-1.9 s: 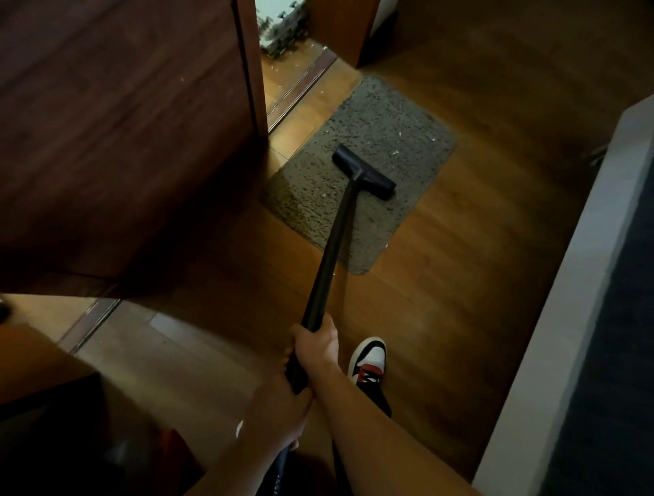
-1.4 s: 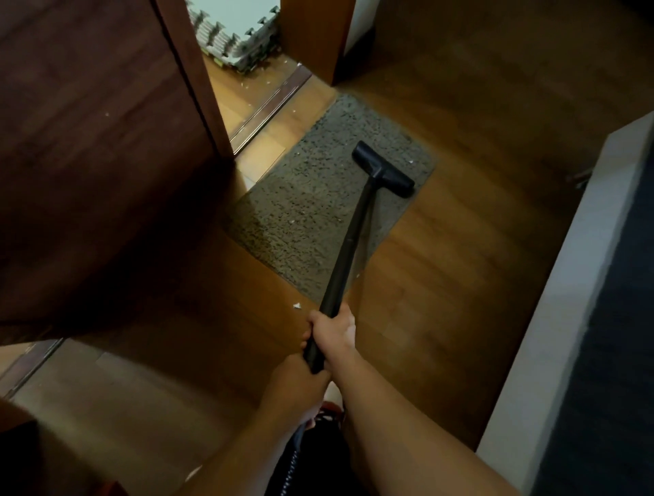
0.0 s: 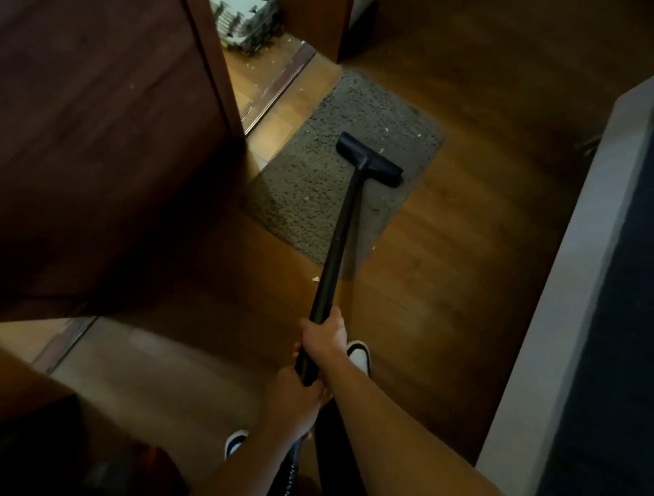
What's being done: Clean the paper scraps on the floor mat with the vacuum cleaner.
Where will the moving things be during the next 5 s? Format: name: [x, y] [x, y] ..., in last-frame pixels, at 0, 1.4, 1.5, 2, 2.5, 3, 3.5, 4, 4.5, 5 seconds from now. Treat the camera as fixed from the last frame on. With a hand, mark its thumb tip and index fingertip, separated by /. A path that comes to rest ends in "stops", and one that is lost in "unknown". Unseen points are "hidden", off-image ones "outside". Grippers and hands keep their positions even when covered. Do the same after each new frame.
black vacuum wand with floor nozzle and hose: [333, 262] [382, 199] [384, 193] [358, 215] [321, 267] [363, 223] [388, 183] [338, 241] [337, 276] [400, 202]
left hand: [326, 376]/[321, 389] [379, 286]/[377, 295] [382, 276]/[380, 286] [353, 315]/[350, 320] [322, 400]/[309, 386] [361, 323]/[360, 333] [390, 264]/[389, 268] [329, 354]/[327, 362] [319, 392]/[313, 407] [393, 290]/[389, 296]
right hand: [303, 322]/[315, 313] [358, 246]/[367, 241] [361, 240]/[370, 233] [326, 272]/[338, 261] [286, 344]/[296, 332] [339, 279]/[346, 271] [366, 225]/[373, 222] [310, 296]/[318, 289] [303, 328]/[314, 320] [365, 248]/[375, 245]

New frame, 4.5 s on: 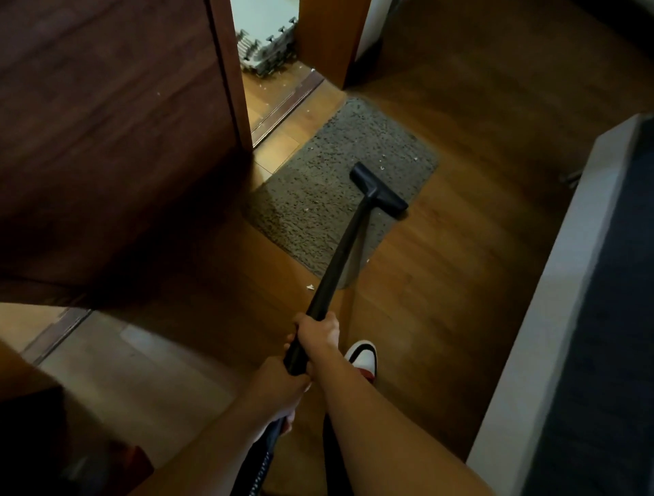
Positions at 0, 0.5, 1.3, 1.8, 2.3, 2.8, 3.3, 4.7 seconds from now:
black vacuum wand with floor nozzle and hose: [333, 273] [394, 212] [371, 211] [313, 268] [348, 231] [374, 188] [345, 227] [411, 197]
left hand: [310, 379]/[303, 391] [384, 291]/[380, 295] [358, 298]/[354, 300] [282, 382]/[275, 390] [332, 327]/[327, 332] [367, 267]/[363, 270] [333, 322]/[327, 328] [404, 272]/[401, 274]
right hand: [298, 321]/[308, 315] [361, 253]/[369, 251] [342, 252]/[351, 250] [277, 315]/[291, 310] [317, 276]/[327, 273] [347, 229]/[353, 229] [315, 271]/[325, 268] [383, 237]/[387, 236]

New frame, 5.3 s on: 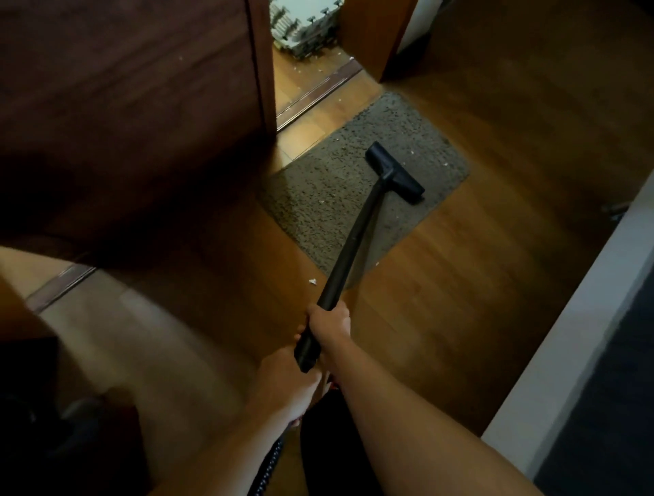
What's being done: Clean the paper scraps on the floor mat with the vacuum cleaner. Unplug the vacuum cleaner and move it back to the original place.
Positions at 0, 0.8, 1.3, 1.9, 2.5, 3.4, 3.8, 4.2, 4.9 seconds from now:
black vacuum wand with floor nozzle and hose: [345, 259] [190, 355] [102, 398] [63, 433] outside outside outside outside outside
left hand: [315, 364]/[313, 375] outside outside outside outside outside outside outside unknown
right hand: [308, 310]/[321, 305] [147, 425]/[171, 411] outside/[31, 489] outside outside outside outside outside unknown

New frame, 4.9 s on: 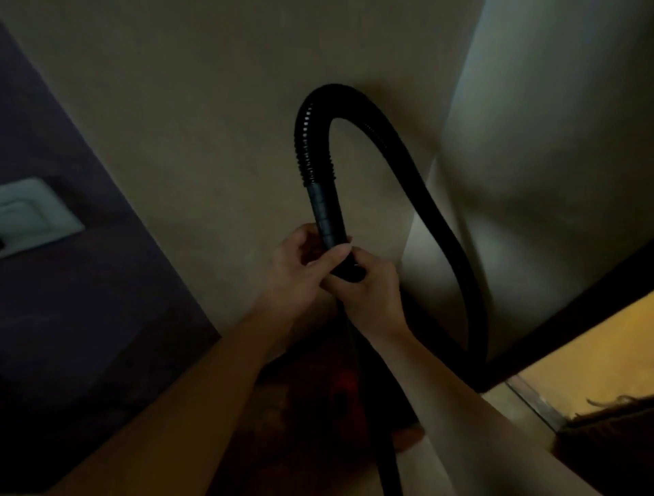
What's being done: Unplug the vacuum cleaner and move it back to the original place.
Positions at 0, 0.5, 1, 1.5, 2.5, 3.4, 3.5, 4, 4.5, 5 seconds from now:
black vacuum wand with floor nozzle and hose: [366, 348] [347, 313] [364, 343] [316, 344] [319, 341] [465, 401] [468, 392] [462, 380] [486, 392] outside
red and black vacuum cleaner canister: [358, 399] [358, 399] [358, 399] [358, 399] [358, 399] [358, 399] [358, 399] [366, 399] [371, 397] [395, 377]
black power plug with cord: hidden outside outside outside [44, 264] [355, 347] [359, 342] [374, 352] [380, 351] [434, 283]
left hand: [345, 250]/[340, 237] [338, 189]/[330, 173] [310, 224]/[299, 204] outside [36, 279]/[64, 298] [370, 363]/[354, 352] [377, 362]/[358, 347] [387, 366]/[369, 350] [395, 369]/[384, 365] [464, 305]/[442, 293]
right hand: [314, 272]/[320, 257] [304, 227]/[311, 194] [328, 274]/[340, 248] [270, 279]/[289, 277] [274, 275]/[288, 259] [451, 310]/[464, 305] [457, 307]/[469, 296] [447, 302]/[462, 287] [481, 308]/[490, 296] outside

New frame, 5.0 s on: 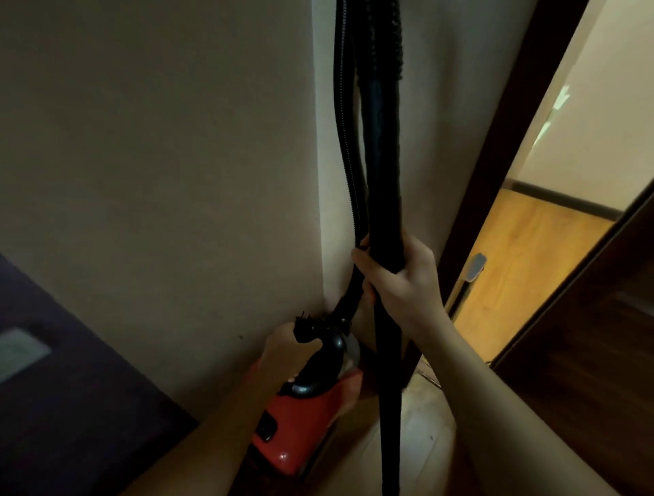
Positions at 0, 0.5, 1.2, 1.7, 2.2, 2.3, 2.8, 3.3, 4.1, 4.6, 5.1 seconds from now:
black power plug with cord: [305, 328] [267, 48] outside hidden hidden hidden hidden hidden hidden hidden hidden
left hand: [319, 340]/[311, 334] [318, 81]/[307, 88] unknown

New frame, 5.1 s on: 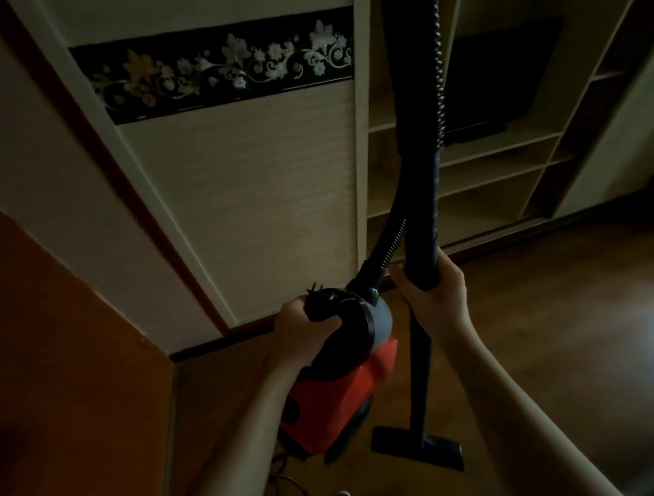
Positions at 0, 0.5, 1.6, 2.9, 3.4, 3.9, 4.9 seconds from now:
black vacuum wand with floor nozzle and hose: [421, 322] [450, 230] [644, 149] outside outside outside outside
red and black vacuum cleaner canister: [335, 378] [364, 268] [552, 168] outside outside outside outside
black power plug with cord: [316, 303] [363, 215] [556, 137] outside outside outside outside
left hand: [337, 320]/[329, 323] [376, 230]/[370, 229] [565, 149]/[561, 148] outside outside outside outside
right hand: [394, 273]/[408, 268] [439, 199]/[449, 194] [646, 119]/outside outside outside outside outside

